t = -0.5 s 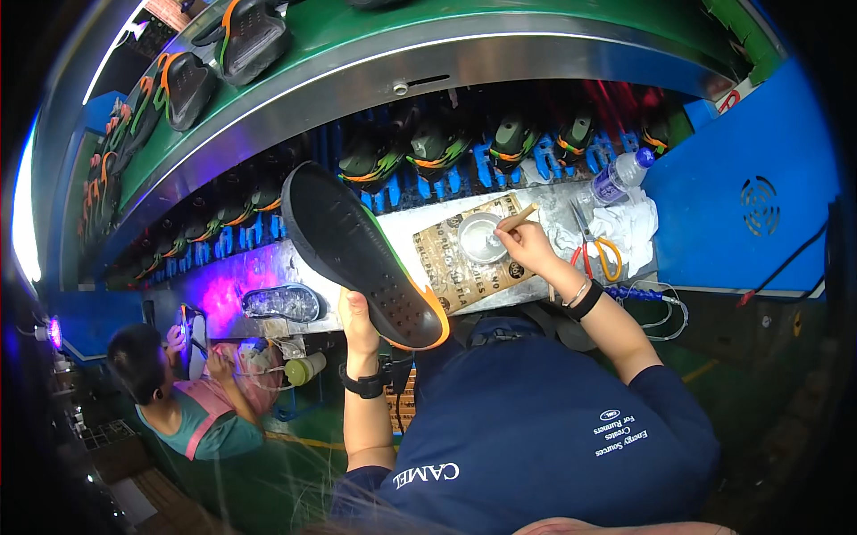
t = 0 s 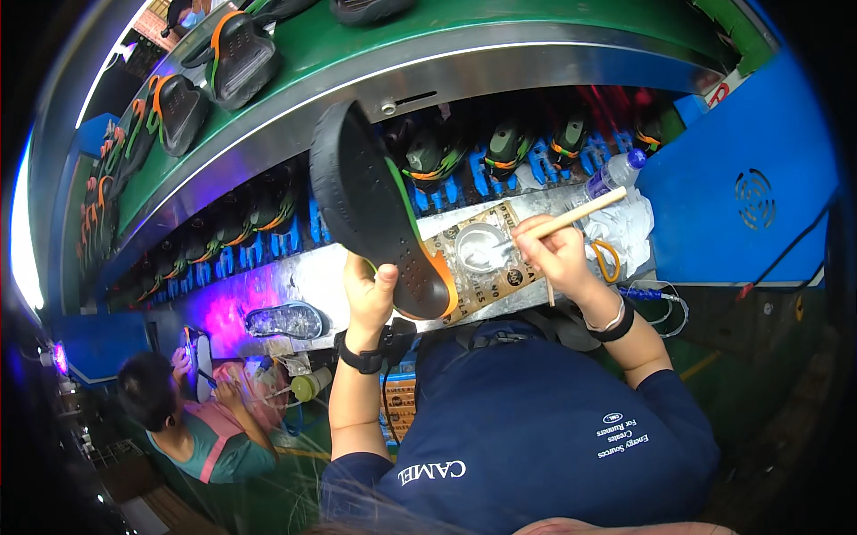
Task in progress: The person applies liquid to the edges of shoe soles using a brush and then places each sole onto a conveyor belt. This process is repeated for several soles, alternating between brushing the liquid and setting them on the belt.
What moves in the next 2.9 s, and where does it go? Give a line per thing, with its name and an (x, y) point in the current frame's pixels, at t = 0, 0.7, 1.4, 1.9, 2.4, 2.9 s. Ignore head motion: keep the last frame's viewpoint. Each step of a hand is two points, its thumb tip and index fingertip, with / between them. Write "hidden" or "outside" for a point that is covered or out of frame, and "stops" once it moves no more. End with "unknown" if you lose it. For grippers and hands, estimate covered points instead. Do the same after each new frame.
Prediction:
black shoe sole with orange and green trim: (378, 214) (415, 176) (432, 168) (438, 179) (456, 199) (471, 217)
wooden-handled brush: (565, 219) (564, 249) (579, 246) (561, 259) (572, 238) (592, 206)
left hand: (392, 270)/(379, 227) (443, 262)/(420, 210) (451, 232)/(433, 184) (440, 200)/(435, 176) (460, 220)/(454, 196) (472, 245)/(462, 207)
right hand: (520, 239)/(516, 236) (511, 264)/(512, 260) (529, 253)/(529, 249) (512, 265)/(513, 262) (523, 227)/(527, 229) (546, 187)/(552, 187)

